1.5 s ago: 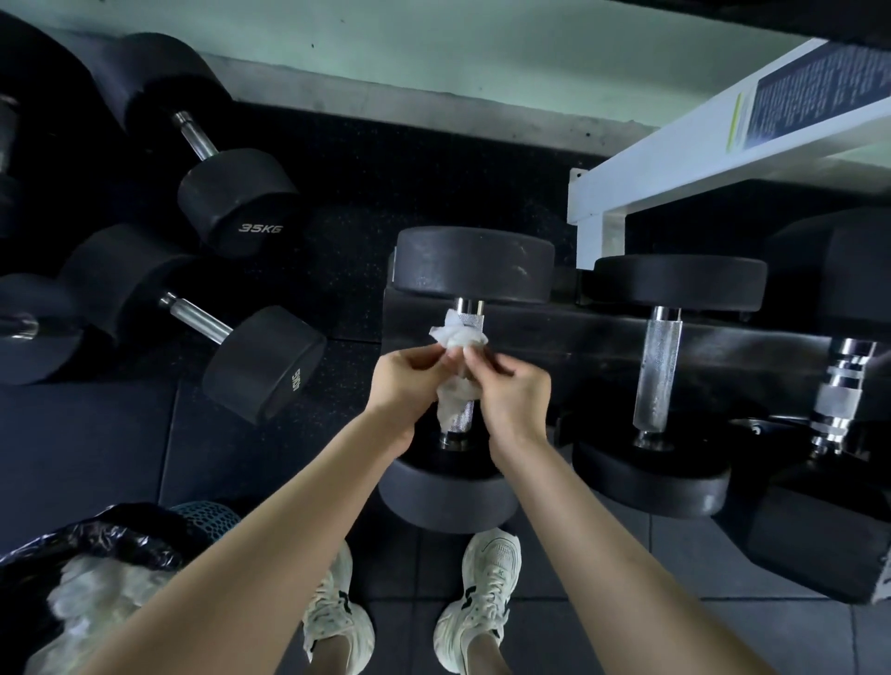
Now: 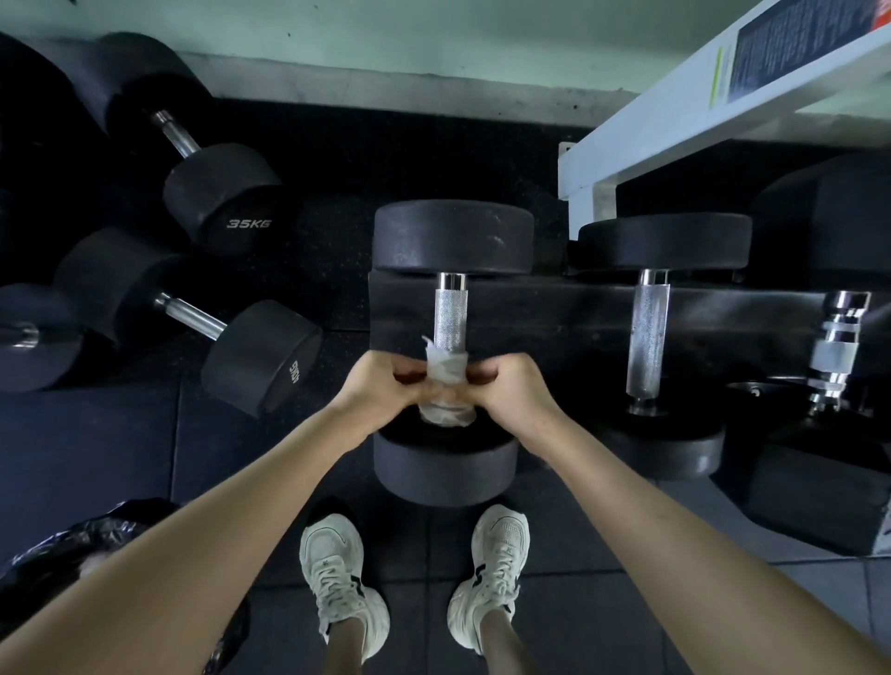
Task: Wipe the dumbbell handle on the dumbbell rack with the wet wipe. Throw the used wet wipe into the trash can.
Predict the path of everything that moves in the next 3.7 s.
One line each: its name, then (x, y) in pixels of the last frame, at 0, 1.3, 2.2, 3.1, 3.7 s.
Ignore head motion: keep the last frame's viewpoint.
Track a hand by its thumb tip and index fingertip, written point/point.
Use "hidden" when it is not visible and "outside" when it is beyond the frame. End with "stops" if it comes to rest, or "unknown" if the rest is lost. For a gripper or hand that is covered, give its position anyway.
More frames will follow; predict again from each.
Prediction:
white wet wipe: (447, 385) (452, 309) (473, 425) outside outside
left hand: (450, 387)/(445, 373) (452, 300)/(450, 299) (432, 436)/(437, 403) unknown
right hand: (434, 394)/(450, 385) (447, 306)/(452, 303) (491, 427)/(481, 408) outside outside

